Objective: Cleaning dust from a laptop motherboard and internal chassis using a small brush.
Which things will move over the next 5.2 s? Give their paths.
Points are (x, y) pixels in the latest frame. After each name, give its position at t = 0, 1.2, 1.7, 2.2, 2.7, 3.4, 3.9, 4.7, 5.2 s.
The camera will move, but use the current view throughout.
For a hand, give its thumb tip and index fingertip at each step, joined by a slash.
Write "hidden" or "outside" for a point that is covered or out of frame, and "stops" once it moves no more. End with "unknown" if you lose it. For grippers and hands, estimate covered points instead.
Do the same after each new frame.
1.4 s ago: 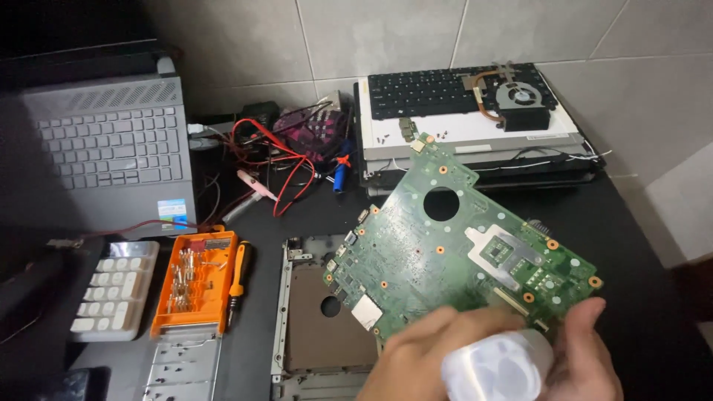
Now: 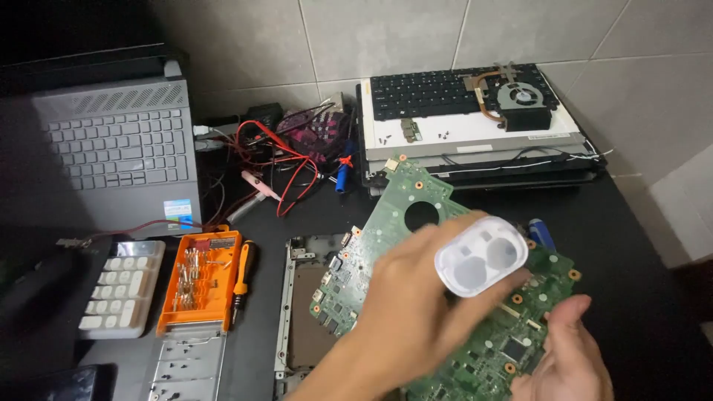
green laptop motherboard: (451, 306) (463, 289) (453, 293) (477, 280) (477, 280) (490, 275) (504, 274) (509, 267) (501, 268)
white and grey cleaning brush: (483, 258) (404, 209) (366, 156) (338, 184) (332, 221) (315, 249) (319, 264) (355, 307) (441, 387)
left hand: (526, 292)/(513, 249) (445, 232)/(444, 214) (402, 177)/(384, 179) (378, 198)/(368, 187) (370, 238)/(362, 224) (353, 265)/(347, 276) (352, 283)/(354, 288) (395, 321)/(397, 286) (446, 371)/(464, 357)
right hand: (558, 317)/(541, 312) (594, 285)/(568, 302) (616, 276)/(580, 296) (614, 285)/(578, 304) (621, 284)/(584, 307) (633, 281)/(591, 309) (640, 279)/(594, 306) (605, 310)/(614, 297) (632, 305)/(604, 299)

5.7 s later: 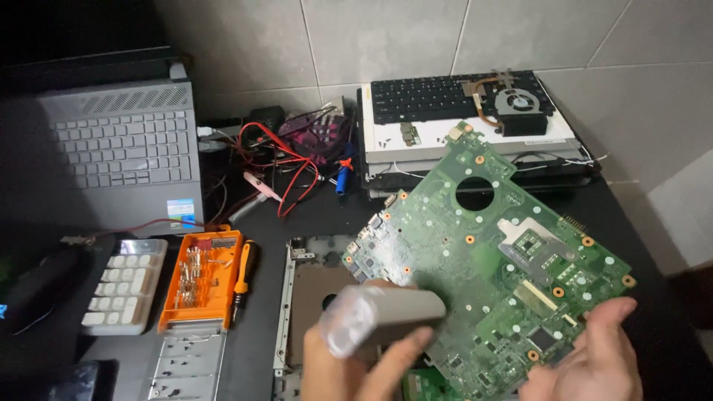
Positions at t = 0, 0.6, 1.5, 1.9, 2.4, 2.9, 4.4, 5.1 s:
green laptop motherboard: (488, 267) (459, 276) (445, 282) (470, 310) (429, 275) (504, 267) (433, 291) (459, 286)
white and grey cleaning brush: (384, 315) (446, 346) (492, 342) (460, 271) (510, 308) (326, 261) (304, 303) (247, 294)
left hand: (437, 343)/(431, 316) (494, 374)/(481, 330) (530, 356)/(523, 310) (508, 292)/(505, 262) (543, 326)/(545, 286) (330, 269)/(353, 239) (296, 309)/(320, 272) (279, 306)/(275, 263)
right hand: (549, 351)/(625, 297) (593, 300)/(556, 305) (571, 316)/(539, 314) (573, 310)/(526, 299) (583, 307)/(575, 276) (576, 330)/(567, 284) (538, 273)/(567, 200) (506, 244)/(518, 198)

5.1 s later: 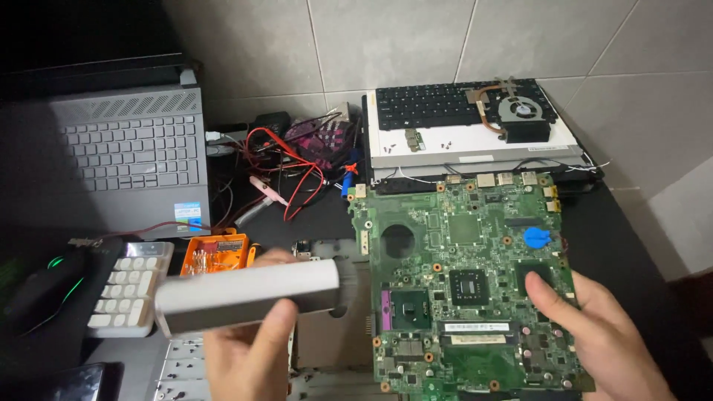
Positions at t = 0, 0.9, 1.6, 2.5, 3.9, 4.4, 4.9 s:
green laptop motherboard: (466, 290) (489, 267) (493, 264) (497, 255) (491, 247) (500, 242) (482, 257)
white and grey cleaning brush: (256, 296) (367, 346) (387, 343) (461, 353) hidden hidden (513, 374)
left hand: (288, 308)/(284, 266) (415, 372)/(400, 303) (417, 348)/(412, 306) (470, 329)/(473, 315) unknown
right hand: (513, 248)/(523, 203) (542, 264)/(535, 237) (551, 270)/(534, 249) (548, 279)/(539, 258) (555, 290)/(551, 287) (561, 296)/(561, 333) (561, 286)/(542, 273)

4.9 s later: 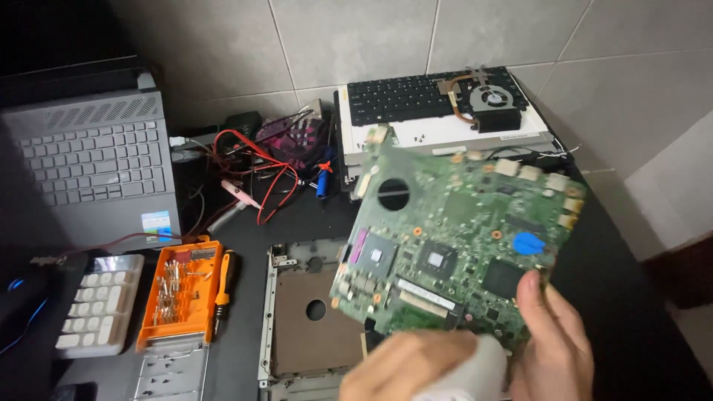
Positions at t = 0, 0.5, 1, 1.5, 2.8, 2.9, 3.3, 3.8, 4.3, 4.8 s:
green laptop motherboard: (455, 251) (411, 281) (415, 319) (392, 327) (394, 328) (395, 325) (402, 320) (404, 313) stops
white and grey cleaning brush: (474, 373) (454, 327) (426, 284) (405, 217) (365, 200) (352, 193) (343, 214) (295, 202) (274, 223) (278, 231)
left hand: (468, 356)/(489, 348) (497, 355)/(481, 321) (470, 315)/(459, 284) (433, 250)/(428, 193) (390, 233)/(392, 201) (381, 220)/(378, 218) (379, 242)/(382, 230) (330, 226)/(326, 224) (308, 245)/(308, 241) (315, 255)/(315, 254)
right hand: (530, 276)/(514, 263) (527, 298)/(512, 289) (511, 279)/(487, 275) (452, 272)/(425, 286) (418, 306)/(389, 294) (426, 311)/(398, 299) (417, 310)/(389, 295) (426, 312)/(398, 296) (420, 307)/(391, 289) (418, 309)/(390, 289)

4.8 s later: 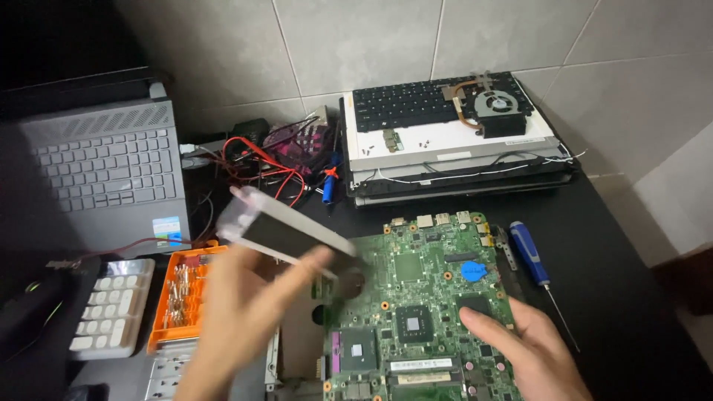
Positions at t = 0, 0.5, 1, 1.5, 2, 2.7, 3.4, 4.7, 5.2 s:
green laptop motherboard: (414, 314) (410, 320) (413, 331) (405, 321) (395, 345) (421, 309) (452, 277) (492, 107) (490, 110)
white and grey cleaning brush: (290, 234) (356, 237) (402, 255) (388, 212) (439, 235) (270, 222) (238, 274) (250, 276) (249, 274)
left hand: (326, 258)/(326, 257) (383, 265)/(378, 250) (434, 296)/(431, 278) (417, 242)/(409, 190) (471, 275)/(469, 250) (307, 235)/(302, 225) (244, 272)/(260, 252) (266, 279)/(274, 272) (266, 277)/(276, 274)
right hand: (428, 311)/(400, 292) (428, 313)/(400, 291) (436, 313)/(407, 290) (439, 317)/(413, 291) (454, 332)/(431, 317) (458, 297)/(454, 259) (535, 269)/(535, 259) (529, 84)/(546, 88) (526, 90)/(536, 101)

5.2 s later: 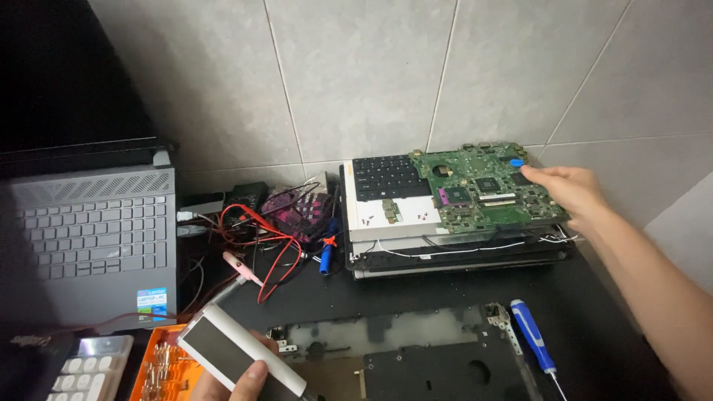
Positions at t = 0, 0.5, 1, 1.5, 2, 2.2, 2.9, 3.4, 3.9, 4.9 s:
green laptop motherboard: (488, 186) (474, 211) stops
white and grey cleaning brush: (243, 356) (263, 360) outside outside outside outside outside outside outside outside
left hand: (261, 361)/(271, 354) (276, 364)/(270, 332) outside outside outside outside outside outside outside outside
right hand: (520, 169)/(529, 177) (576, 166)/(581, 166) outside outside outside outside outside stops

